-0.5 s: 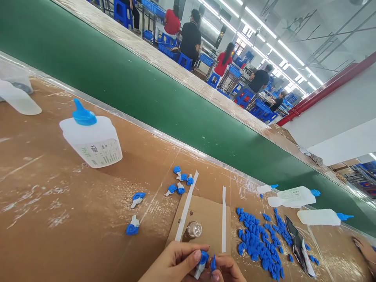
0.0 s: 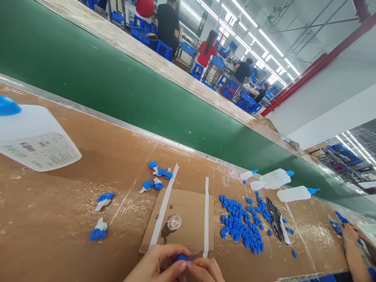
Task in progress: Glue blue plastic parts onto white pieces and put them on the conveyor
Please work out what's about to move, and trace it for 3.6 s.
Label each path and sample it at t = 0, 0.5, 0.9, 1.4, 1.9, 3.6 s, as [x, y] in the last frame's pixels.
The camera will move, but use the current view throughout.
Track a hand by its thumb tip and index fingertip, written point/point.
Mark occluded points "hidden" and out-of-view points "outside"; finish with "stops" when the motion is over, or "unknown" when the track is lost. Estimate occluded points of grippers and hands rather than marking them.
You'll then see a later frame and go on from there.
blue and white plastic piece: [158, 227] [144, 210] [141, 201] [140, 197] stops
blue and white plastic piece: [99, 231] [101, 230] [102, 229] [104, 228] [112, 226] [159, 233]

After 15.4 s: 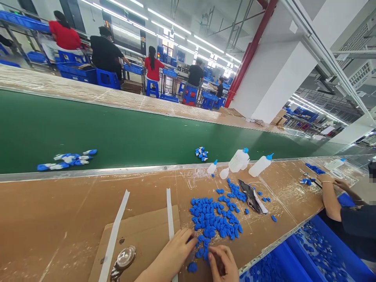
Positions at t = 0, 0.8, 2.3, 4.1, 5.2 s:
bunch of blue and white pieces: [68, 161] [68, 161] [121, 154] [39, 276] [44, 272]
left hand: [190, 246]/[196, 247] [194, 234]/[193, 237] [137, 159]/[137, 155] [55, 275]/[74, 249] [56, 279]/[73, 246]
right hand: [210, 252]/[206, 250] [202, 247]/[198, 251] [208, 244]/[194, 236] [193, 240]/[183, 239] [193, 227]/[192, 225]

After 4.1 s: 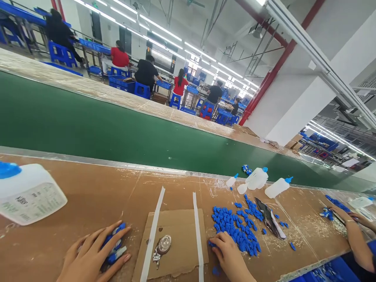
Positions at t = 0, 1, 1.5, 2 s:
bunch of blue and white pieces: [115, 243] [114, 243] [110, 237] [104, 241]
left hand: [118, 247]/[126, 231] [120, 250]/[128, 227] [103, 253]/[118, 242] [114, 276]/[124, 276]
right hand: [216, 248]/[205, 245] [215, 236]/[213, 234] unknown

